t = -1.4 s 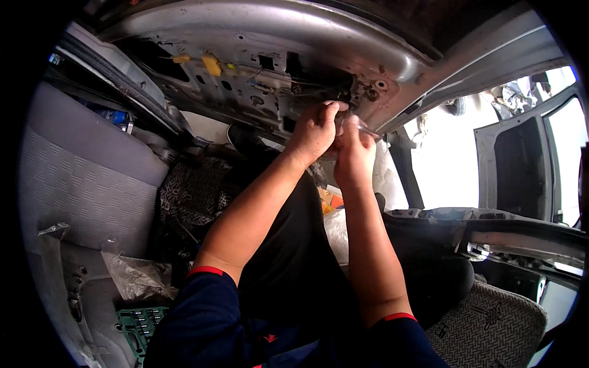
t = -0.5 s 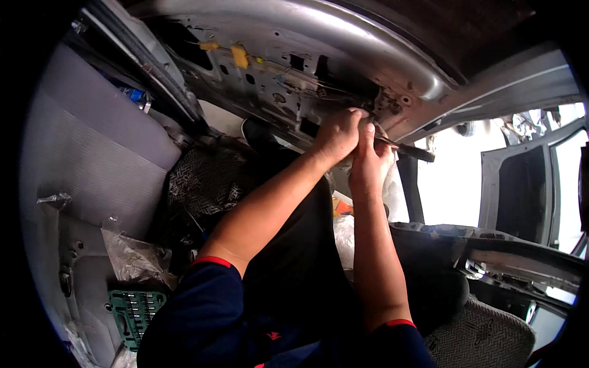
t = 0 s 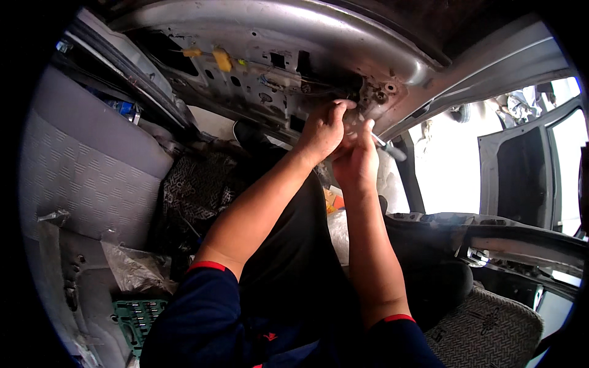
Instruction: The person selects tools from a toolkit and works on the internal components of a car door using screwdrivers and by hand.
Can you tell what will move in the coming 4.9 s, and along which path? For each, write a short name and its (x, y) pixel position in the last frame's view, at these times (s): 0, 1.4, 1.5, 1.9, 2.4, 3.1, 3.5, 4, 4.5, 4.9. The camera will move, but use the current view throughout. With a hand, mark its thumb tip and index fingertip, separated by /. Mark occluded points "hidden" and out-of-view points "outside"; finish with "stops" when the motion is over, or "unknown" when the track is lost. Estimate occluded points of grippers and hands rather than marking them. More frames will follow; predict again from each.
right hand: (366, 121)/(354, 116) (365, 121)/(352, 125) (356, 116)/(350, 116) (364, 119)/(354, 123) (359, 119)/(348, 115) (353, 124)/(341, 114) (362, 121)/(352, 120) (358, 118)/(352, 118) (373, 119)/(361, 122) (368, 119)/(359, 125)

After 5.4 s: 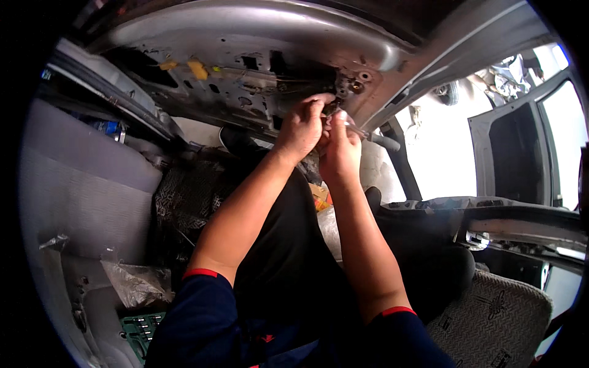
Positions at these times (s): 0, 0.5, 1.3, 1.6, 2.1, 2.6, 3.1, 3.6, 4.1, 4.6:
ratchet wrench with black handle: (368, 135) (364, 131) (365, 135) (360, 134) (370, 132) (373, 128) (377, 128) (399, 154) (393, 164) (403, 163)
left hand: (319, 100)/(331, 101) (310, 98)/(321, 98) (317, 100)/(324, 99) (317, 101)/(325, 99) (319, 103)/(325, 100) (320, 104)/(328, 102) (331, 105)/(331, 101) (340, 103)/(326, 100) (337, 101)/(326, 97) (332, 100)/(320, 97)
right hand: (342, 112)/(331, 113) (340, 109)/(327, 114) (341, 112)/(330, 104) (325, 117)/(332, 106) (339, 113)/(333, 108) (336, 115)/(333, 112) (342, 111)/(340, 106) (369, 136)/(362, 129) (366, 148)/(361, 140) (390, 142)/(378, 139)

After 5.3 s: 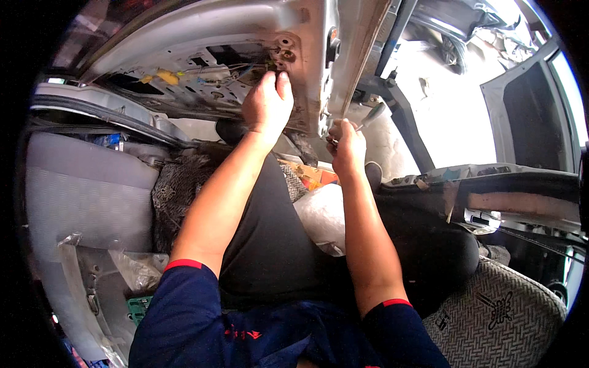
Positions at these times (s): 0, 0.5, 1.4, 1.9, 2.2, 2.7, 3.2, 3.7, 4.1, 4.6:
ratchet wrench with black handle: (363, 124) (363, 124) (359, 128) (361, 127) (366, 127) (347, 136) (334, 139) (196, 183) (195, 220) (178, 244)
small metal bolt: hidden hidden (285, 75) (273, 83) (196, 165) (187, 234) hidden hidden hidden hidden
left hand: (284, 74)/(276, 83) (286, 77)/(275, 84) (288, 77)/(279, 84) (268, 86)/(275, 97) (190, 169)/(192, 173) (185, 240)/(182, 238) (190, 229)/(187, 224) (184, 236)/(178, 237) (181, 239)/(176, 241) (234, 117)/(246, 117)
right hand: (345, 121)/(335, 123) (345, 122)/(335, 123) (344, 125)/(336, 127) (345, 126)/(337, 128) (349, 127)/(340, 128) (334, 138)/(331, 138) (322, 142)/(322, 144) (217, 216)/(203, 185) (208, 246)/(210, 238) (208, 260)/(200, 247)

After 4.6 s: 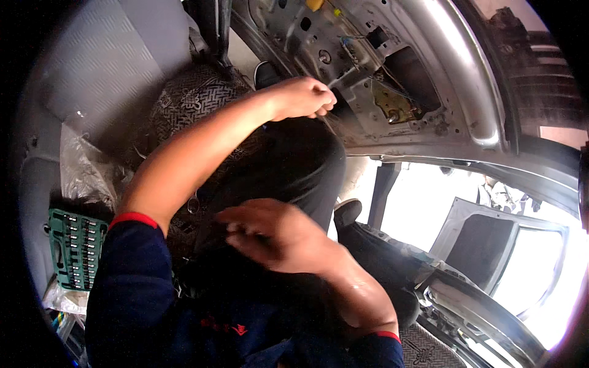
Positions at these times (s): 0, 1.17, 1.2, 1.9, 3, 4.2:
left hand: (333, 96)/(335, 103) (343, 93)/(358, 98) (344, 92)/(359, 98) (346, 94)/(360, 100) (343, 92)/(359, 98) (339, 108)/(339, 99)
right hand: (237, 238)/(229, 213) (392, 126)/(380, 131) (395, 124)/(382, 129) (396, 114)/(386, 117) (397, 115)/(386, 118) (385, 111)/(368, 115)

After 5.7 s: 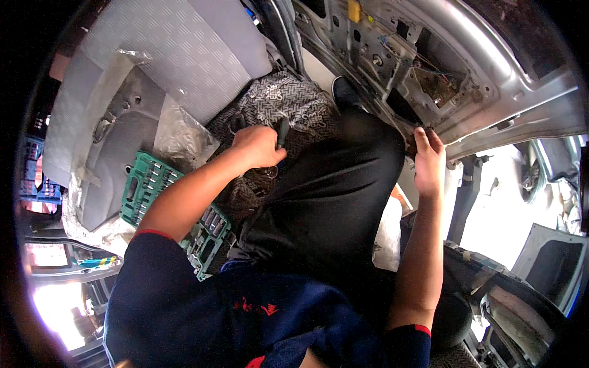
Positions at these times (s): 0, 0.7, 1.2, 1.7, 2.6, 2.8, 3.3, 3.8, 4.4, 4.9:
ratchet wrench with black handle: (279, 144) (361, 102) (443, 185) (436, 170) (447, 169) (446, 165) (443, 165) (435, 157) (447, 170) (446, 168)
left hand: (281, 153)/(268, 150) (353, 81)/(368, 98) (431, 162)/(431, 163) (419, 106)/(424, 114) (436, 134)/(437, 146) (445, 172)/(432, 177) (442, 172)/(433, 174) (425, 171)/(422, 163) (439, 125)/(439, 123) (428, 91)/(423, 75)
right hand: (424, 126)/(417, 134) (380, 142)/(402, 93) (460, 162)/(460, 159) (456, 148)/(455, 147) (460, 148)/(457, 150) (458, 143)/(454, 148) (458, 141)/(452, 147) (455, 143)/(457, 145) (464, 150)/(459, 144) (469, 154)/(456, 149)

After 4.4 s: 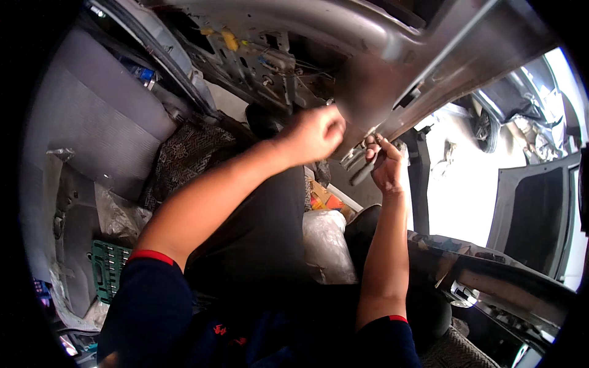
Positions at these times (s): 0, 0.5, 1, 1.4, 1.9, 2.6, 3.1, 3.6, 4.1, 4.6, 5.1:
ratchet wrench with black handle: (372, 166) (369, 165) (361, 166) (362, 167) (362, 167) (373, 161) (367, 164) (364, 166) (363, 159) (358, 164) (379, 147)
brass-colored window regulator mechanism: (318, 87) (325, 94) (324, 94) (327, 101) (329, 95) (328, 95) (325, 100) (329, 101) (328, 102) stops
left hand: (339, 128)/(339, 125) (320, 95)/(314, 79) (354, 96)/(332, 85) (348, 101)/(345, 82) (349, 90)/(366, 75) (353, 90)/(357, 81) (341, 99)/(336, 91) (349, 106)/(343, 96) (348, 105)/(335, 95) (342, 104)/(336, 94) (341, 103)/(336, 92)
right hand: (385, 139)/(378, 134) (390, 141)/(374, 142) (379, 140)/(372, 143) (382, 140)/(375, 144) (381, 139)/(374, 143) (386, 137)/(371, 141) (379, 137)/(371, 141) (376, 138)/(371, 144) (372, 137)/(372, 140) stops

